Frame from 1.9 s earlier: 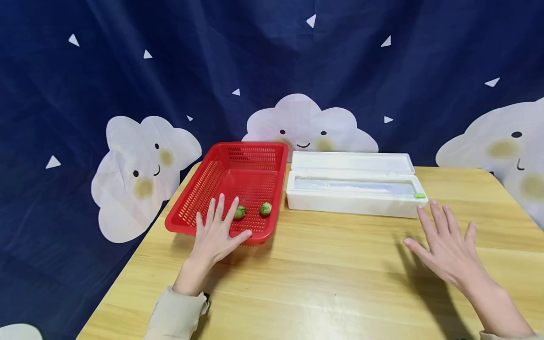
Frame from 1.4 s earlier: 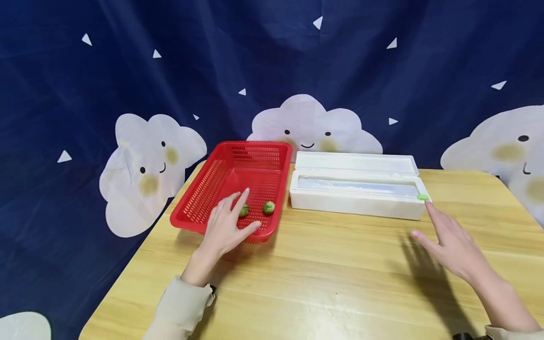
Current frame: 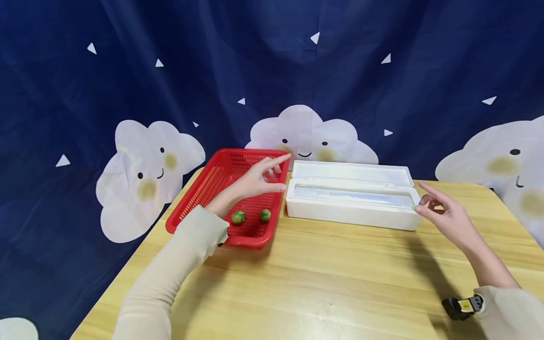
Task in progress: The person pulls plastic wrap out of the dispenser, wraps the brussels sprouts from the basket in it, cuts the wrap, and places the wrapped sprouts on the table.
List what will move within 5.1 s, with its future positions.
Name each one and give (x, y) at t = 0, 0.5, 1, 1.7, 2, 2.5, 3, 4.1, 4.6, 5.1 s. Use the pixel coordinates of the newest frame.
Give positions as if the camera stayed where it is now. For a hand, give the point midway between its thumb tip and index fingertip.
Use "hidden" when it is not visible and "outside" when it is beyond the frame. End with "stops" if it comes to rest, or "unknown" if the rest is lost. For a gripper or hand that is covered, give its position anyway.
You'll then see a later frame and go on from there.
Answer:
left hand: (288, 171) (297, 165) (298, 172) (303, 185) (304, 186) (305, 189) (304, 190) (302, 191) (301, 188) (301, 186)
right hand: (417, 195) (415, 185) (409, 188) (410, 195) (407, 197) (404, 203) (403, 201) (404, 200) (405, 198) (406, 194)

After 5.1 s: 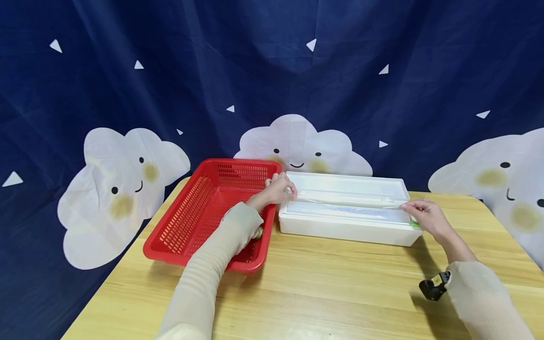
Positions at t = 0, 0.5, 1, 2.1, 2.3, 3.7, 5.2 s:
clear plastic wrap: (349, 206) (349, 205) (349, 202) (351, 199) (351, 198) (353, 192) (356, 186)
left hand: (295, 198) (294, 195) (294, 192) (295, 186) (294, 185) (294, 176) (296, 166)
right hand: (404, 208) (405, 206) (407, 204) (410, 197) (410, 195) (418, 181) (423, 170)

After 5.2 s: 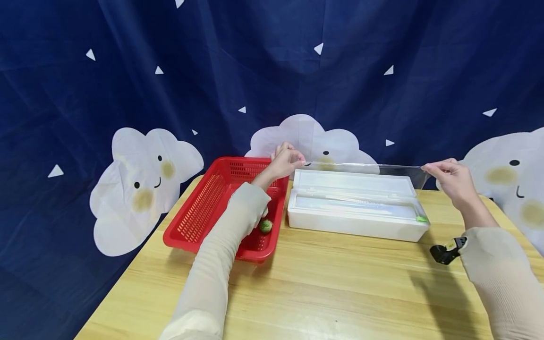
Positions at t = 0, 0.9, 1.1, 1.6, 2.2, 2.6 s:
clear plastic wrap: (361, 182) (362, 178) (363, 178) (363, 175) (364, 173) (365, 171)
left hand: (303, 163) (304, 156) (304, 155) (305, 152) (304, 147) (305, 142)
right hand: (426, 167) (428, 159) (429, 157) (430, 153) (434, 147) (436, 143)

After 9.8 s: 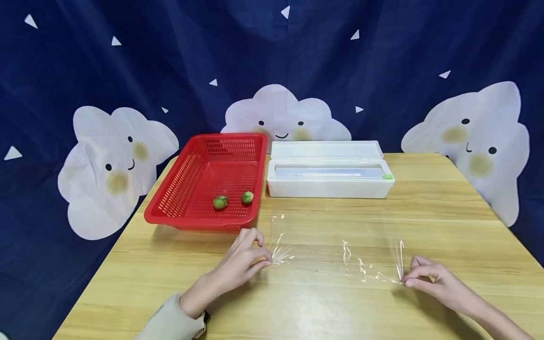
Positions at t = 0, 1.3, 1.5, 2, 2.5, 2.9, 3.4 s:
left hand: (269, 266) (270, 273) (271, 274) (272, 276) (270, 284) (266, 284) (263, 285)
right hand: (405, 287) (395, 292) (397, 293) (399, 292) (401, 296) (401, 297) (409, 298)

